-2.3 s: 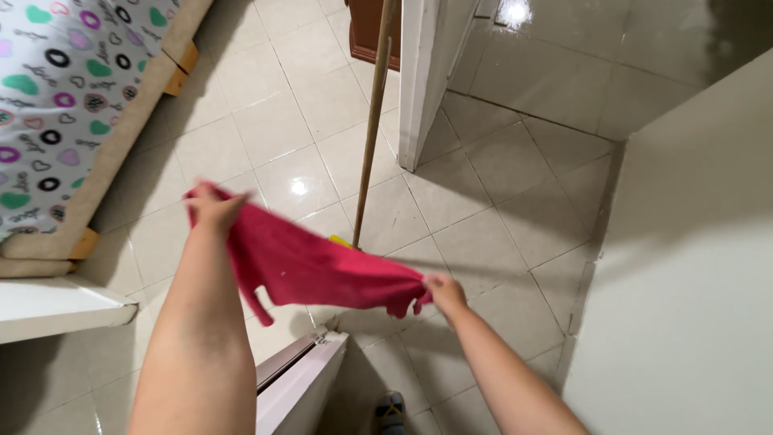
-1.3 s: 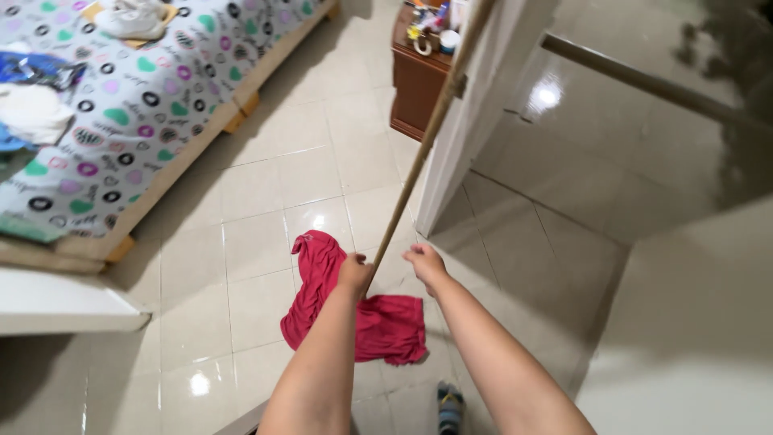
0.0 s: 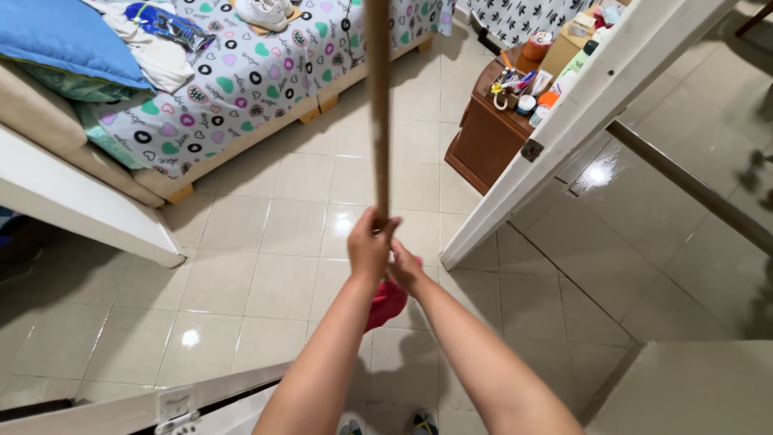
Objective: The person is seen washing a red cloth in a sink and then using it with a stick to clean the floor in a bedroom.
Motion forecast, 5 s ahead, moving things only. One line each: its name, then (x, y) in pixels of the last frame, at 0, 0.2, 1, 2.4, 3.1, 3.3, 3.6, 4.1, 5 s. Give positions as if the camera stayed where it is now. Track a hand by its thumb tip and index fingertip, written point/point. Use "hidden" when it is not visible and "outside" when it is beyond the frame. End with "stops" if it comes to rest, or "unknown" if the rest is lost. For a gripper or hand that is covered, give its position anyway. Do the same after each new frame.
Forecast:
red cloth: (385, 303) (379, 300) (398, 300) (417, 314) (320, 270) (241, 248) (153, 244) (90, 273) outside
long wooden mop stick: (382, 181) (397, 178) (424, 165) (425, 190) (334, 156) (306, 152) (233, 160) (93, 166) outside
left hand: (393, 221)/(380, 216) (361, 237)/(361, 222) (406, 316)/(406, 296) (430, 254)/(430, 208) (346, 190)/(343, 203) (299, 187)/(297, 203) (226, 183)/(228, 205) (126, 206)/(133, 223) outside
right hand: (387, 245)/(381, 234) (379, 234)/(382, 238) (395, 207)/(406, 222) (410, 203)/(422, 213) (293, 148)/(313, 158) (251, 109)/(271, 123) (183, 100)/(204, 108) (28, 112)/(54, 105) outside

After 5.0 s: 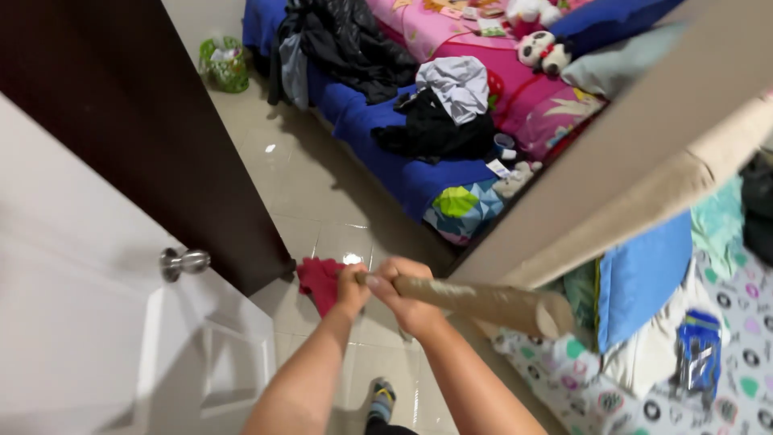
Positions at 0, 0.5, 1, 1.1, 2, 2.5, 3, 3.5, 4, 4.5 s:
red cloth: (324, 282) (283, 199) (207, 29) (204, 13) (172, 7) outside outside outside outside outside
long wooden mop stick: (365, 279) (317, 162) (281, 61) (281, 55) (234, 46) (194, 21) (203, 0) (195, 17) (236, 5) (237, 1)
left hand: (375, 277)/(369, 278) (338, 181)/(334, 187) (285, 78)/(278, 83) (286, 75)/(278, 77) (261, 72)/(258, 70) (228, 50)/(224, 48) (226, 13)/(224, 16) (226, 41)/(221, 38) (255, 1)/(248, 7) (270, 22)/(263, 23)
right hand: (370, 282)/(393, 292) (301, 124)/(307, 131) (282, 34)/(294, 38) (285, 35)/(293, 35) (264, 31)/(270, 49) (217, 2)/(224, 17) outside outside/(230, 3) outside outside

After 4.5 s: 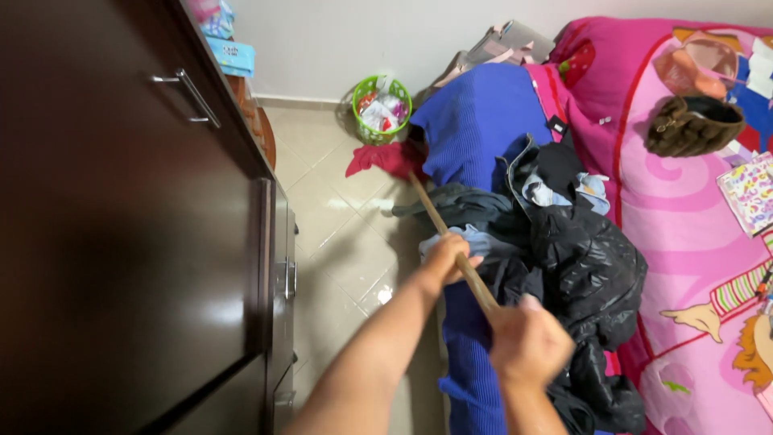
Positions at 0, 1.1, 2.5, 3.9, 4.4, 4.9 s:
red cloth: (389, 160) (324, 182) (384, 354) outside outside outside
long wooden mop stick: (449, 242) (401, 283) outside outside outside outside
left hand: (477, 262)/(465, 259) (422, 286)/(411, 287) outside outside outside outside
right hand: (535, 302)/(509, 322) (520, 351)/(498, 389) outside outside outside unknown

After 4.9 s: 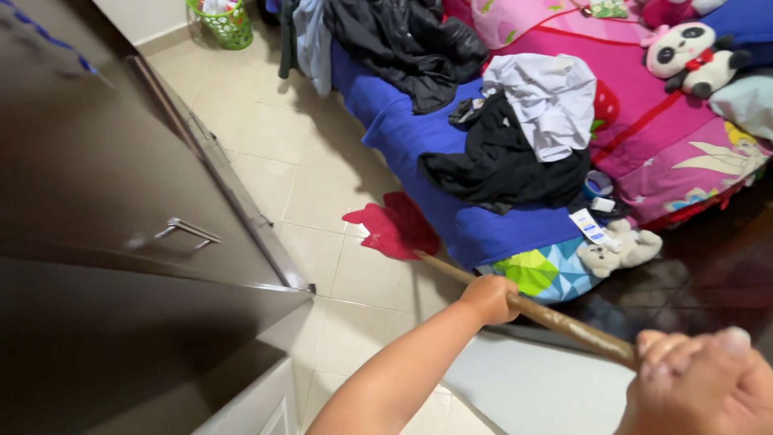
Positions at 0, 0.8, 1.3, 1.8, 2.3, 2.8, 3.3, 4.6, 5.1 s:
red cloth: (395, 227) (241, 150) (329, 280) (411, 401) outside (362, 432) outside outside outside
long wooden mop stick: (498, 294) (311, 240) (422, 354) outside outside outside outside outside outside
white paneled door with metal knob: (254, 411) (254, 411) (254, 411) (254, 411) (254, 411) (254, 411) outside outside outside
left hand: (516, 308)/(508, 305) (330, 257)/(329, 240) (442, 346)/(439, 330) outside outside (456, 389)/(448, 383) outside outside outside
right hand: (728, 338)/(674, 376) (373, 291)/(364, 321) outside outside outside outside outside outside outside

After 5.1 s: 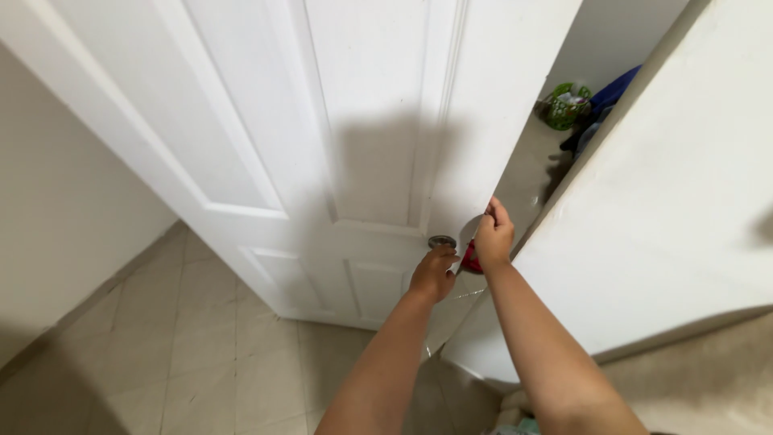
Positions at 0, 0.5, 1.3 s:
red cloth: (471, 257) (466, 275) (459, 301)
long wooden mop stick: (473, 254) (464, 292) hidden
white paneled door with metal knob: (332, 157) (329, 195) (312, 264)
left hand: (447, 273)/(458, 259) (435, 319)/(445, 306) outside/(350, 431)
right hand: (487, 217)/(484, 194) (477, 259)/(461, 252) (428, 302)/(422, 296)

